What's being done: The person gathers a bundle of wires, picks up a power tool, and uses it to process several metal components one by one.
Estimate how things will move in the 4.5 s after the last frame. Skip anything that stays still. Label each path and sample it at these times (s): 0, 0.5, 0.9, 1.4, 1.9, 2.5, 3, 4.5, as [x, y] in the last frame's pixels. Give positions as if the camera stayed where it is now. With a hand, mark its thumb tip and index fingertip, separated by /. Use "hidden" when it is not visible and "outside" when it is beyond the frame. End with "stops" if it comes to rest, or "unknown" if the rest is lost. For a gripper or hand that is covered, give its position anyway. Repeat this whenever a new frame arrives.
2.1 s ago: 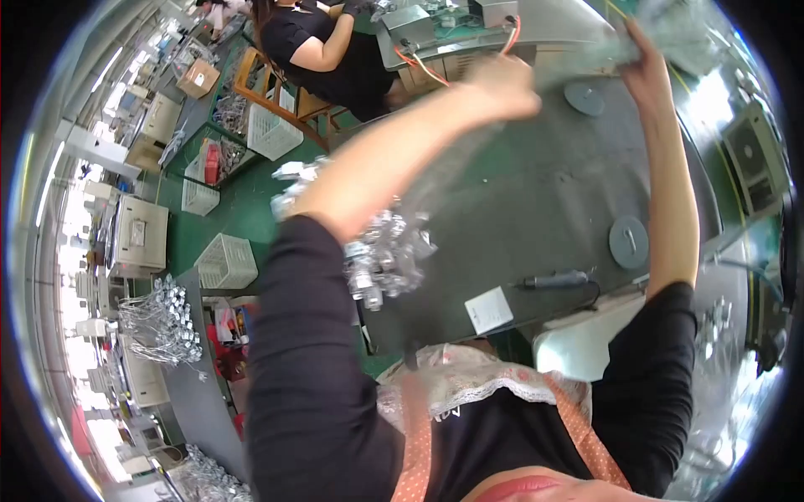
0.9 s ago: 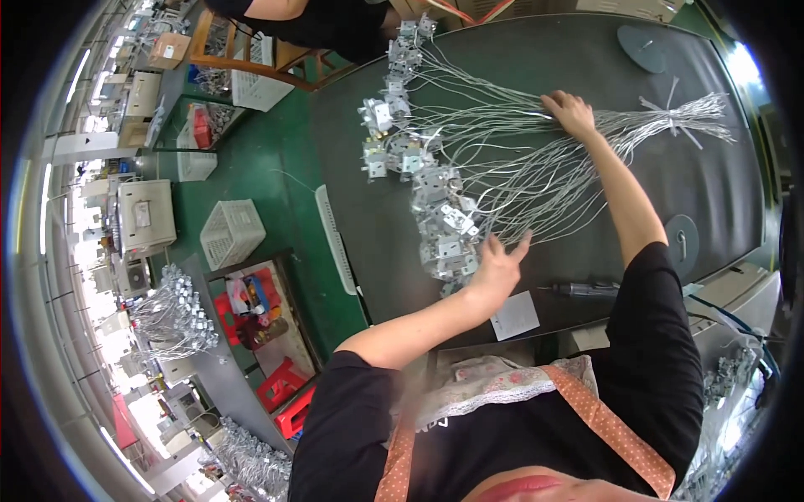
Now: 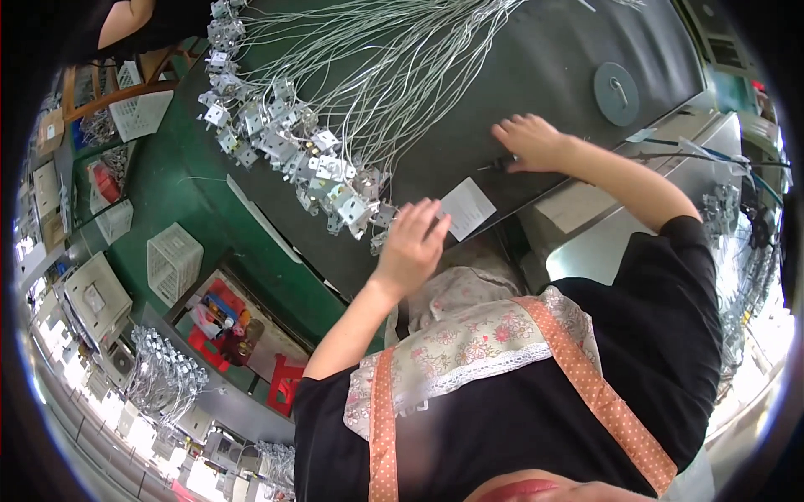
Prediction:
dark grey electric screwdriver: [528, 158] [467, 209] [429, 248] [525, 257] [539, 241] [501, 262] [502, 257] [495, 221]
metal thermostat with wire: hidden hidden hidden [388, 225] [423, 242] [415, 251] [415, 253] [429, 262]
metal thermostat with wire: hidden hidden hidden hidden [383, 248] [383, 248] [383, 248] [405, 256]
left hand: [438, 237]/[448, 217] [445, 270]/[439, 250] [418, 295]/[420, 283] [417, 256]/[396, 239] [406, 231]/[416, 224] [402, 237]/[420, 223] [404, 237]/[422, 224] [422, 245]/[415, 239]
right hand: [510, 155]/[503, 137] [436, 252]/[433, 242] [443, 265]/[453, 243] [471, 287]/[485, 249] [494, 257]/[511, 232] [439, 277]/[460, 254] [438, 267]/[457, 249] [449, 228]/[460, 216]

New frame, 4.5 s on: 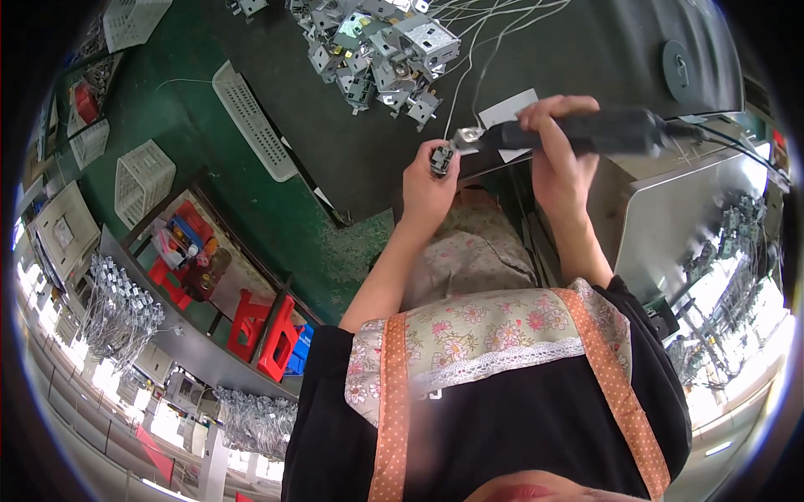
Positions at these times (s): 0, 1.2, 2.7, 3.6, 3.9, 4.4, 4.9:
dark grey electric screwdriver: [580, 132] [551, 161] [545, 87] [560, 97] [561, 93] [550, 81] [507, 85]
metal thermostat with wire: [441, 159] [446, 162] [477, 141] [477, 141] [477, 141] [477, 141] hidden
metal thermostat with wire: [423, 107] [423, 107] [440, 115] [439, 137] [438, 138] [440, 140] hidden
left hand: [458, 155]/[449, 147] [460, 165]/[448, 151] [438, 116]/[422, 116] [425, 116]/[436, 130] [425, 118]/[435, 132] [427, 120]/[436, 133] [446, 133]/[440, 121]
right hand: [536, 118]/[552, 107] [486, 160]/[513, 141] [499, 90]/[506, 95] [505, 95]/[519, 81] [504, 93]/[518, 79] [500, 82]/[506, 72] [468, 89]/[477, 89]

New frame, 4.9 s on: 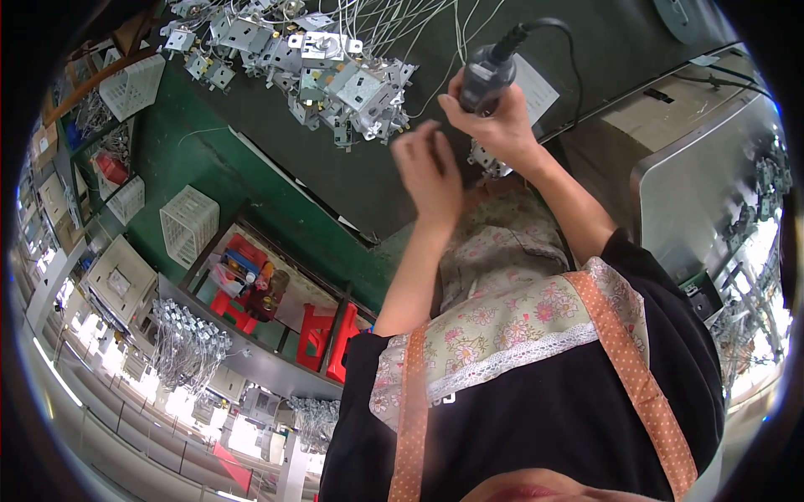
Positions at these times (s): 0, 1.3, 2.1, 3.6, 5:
dark grey electric screwdriver: [484, 82] [556, 122] [540, 118] [522, 74] [594, 135]
metal thermostat with wire: hidden hidden hidden [452, 105] [473, 138]
left hand: [445, 139]/[436, 129] [472, 149]/[456, 139] [473, 150]/[456, 138] [430, 96]/[456, 100] [485, 145]/[464, 119]
right hand: [445, 98]/[454, 95] [496, 131]/[511, 116] [481, 132]/[495, 114] [477, 91]/[481, 88] [524, 128]/[549, 106]

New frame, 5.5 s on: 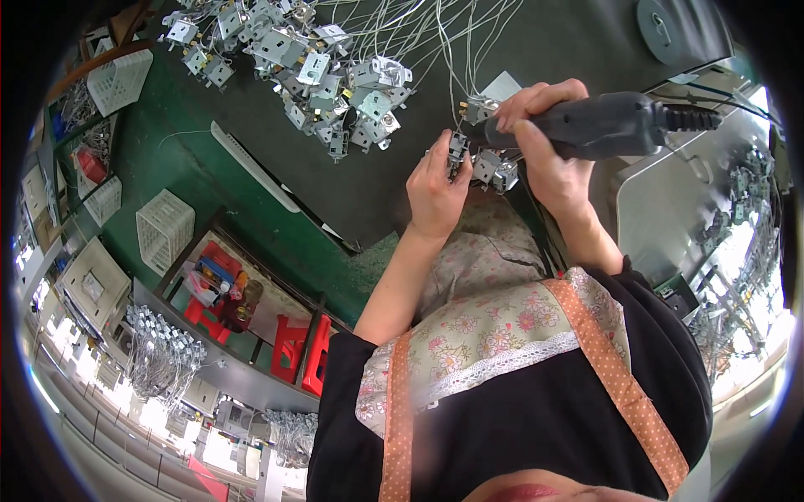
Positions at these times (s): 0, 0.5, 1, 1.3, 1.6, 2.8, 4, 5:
dark grey electric screwdriver: [578, 127] [602, 107] [629, 137] [559, 115] [564, 122] [508, 87] [523, 89] [517, 91]
metal thermostat with wire: [480, 110] [480, 110] [469, 143] [445, 140] [443, 149] [464, 164] hidden hidden
metal thermostat with wire: hidden hidden hidden hidden hidden hidden [335, 73] [423, 121]
left hand: [466, 157]/[449, 131] [447, 118]/[450, 122] [448, 105]/[438, 107] [445, 136]/[421, 128] [445, 146]/[431, 137] [477, 166]/[458, 134] [340, 82]/[324, 82] [419, 121]/[428, 106]
right hand: [513, 123]/[534, 102] [570, 94]/[579, 79] [615, 125]/[627, 101] [479, 116]/[496, 83] [510, 113]/[525, 94] [450, 93]/[465, 90] [471, 93]/[481, 86] [470, 97]/[478, 86]

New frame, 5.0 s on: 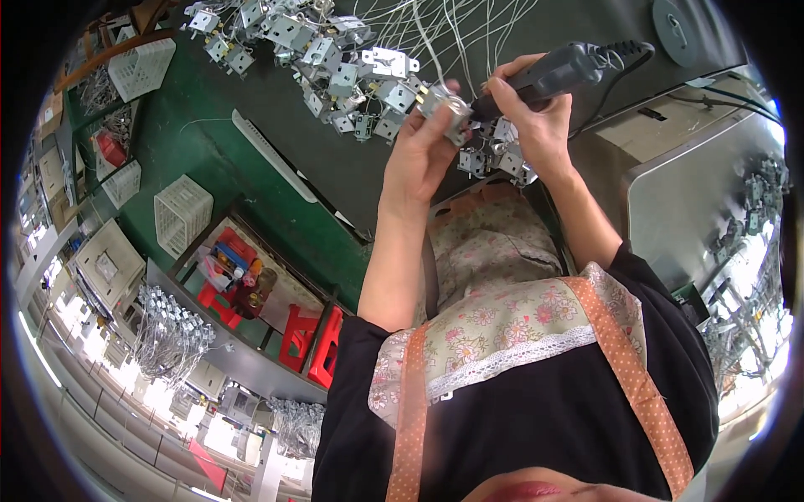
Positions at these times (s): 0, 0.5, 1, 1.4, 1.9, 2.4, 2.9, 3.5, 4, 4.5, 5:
dark grey electric screwdriver: [538, 80] [563, 112] [555, 115] [546, 111] [516, 78] [519, 83] [528, 84] [552, 89] [578, 127] [574, 137] [591, 126]
metal thermostat with wire: [445, 108] [456, 124] [460, 122] [461, 124] [486, 146] hidden hidden hidden hidden hidden hidden
metal thermostat with wire: hidden hidden hidden hidden [396, 107] [404, 103] [435, 110] [432, 131] [460, 144] [461, 145] [482, 144]
metal thermostat with wire: hidden [409, 85] [409, 85] [409, 85] [409, 85] [423, 79] [457, 84] [450, 101] stops
left hand: [441, 107]/[450, 94] [464, 126]/[452, 107] [465, 131]/[452, 109] [465, 132]/[455, 109] [496, 149]/[477, 115] [430, 98]/[385, 77] [433, 71]/[451, 83] [450, 140]/[429, 116] [471, 150]/[455, 123] [471, 153]/[456, 123] [491, 154]/[467, 125]
right hand: [491, 84]/[500, 75] [504, 103]/[529, 80] [499, 110]/[519, 90] [482, 110]/[501, 87] [468, 91]/[475, 74] [472, 84]/[482, 84] [479, 85]/[488, 80] [503, 87]/[515, 73] [517, 124]/[541, 98] [503, 137]/[530, 110] [536, 114]/[561, 93]

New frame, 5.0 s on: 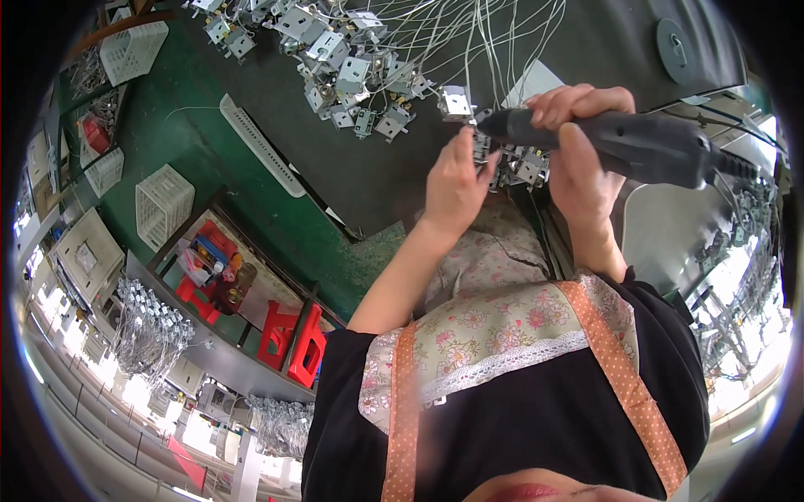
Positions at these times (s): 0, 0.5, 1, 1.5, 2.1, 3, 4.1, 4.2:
dark grey electric screwdriver: [603, 141] [571, 106] [542, 145] [550, 140] [554, 132] [585, 126] [589, 161] [589, 161]
metal thermostat with wire: [456, 102] [458, 97] [457, 95] [444, 99] [468, 114] stops
metal thermostat with wire: hidden hidden hidden hidden [410, 99] [437, 176] stops
left hand: [490, 157]/[469, 127] [458, 103]/[456, 105] [469, 95]/[455, 95] [440, 92]/[431, 94] [400, 78]/[414, 89] [421, 160]/[450, 166] [427, 158]/[458, 153] [427, 157]/[458, 153]
right hand: [551, 124]/[578, 106] [517, 94]/[536, 78] [489, 133]/[513, 115] [488, 128]/[513, 108] [497, 121]/[516, 103] [527, 126]/[542, 104] [515, 159]/[540, 131] [515, 160]/[540, 132]

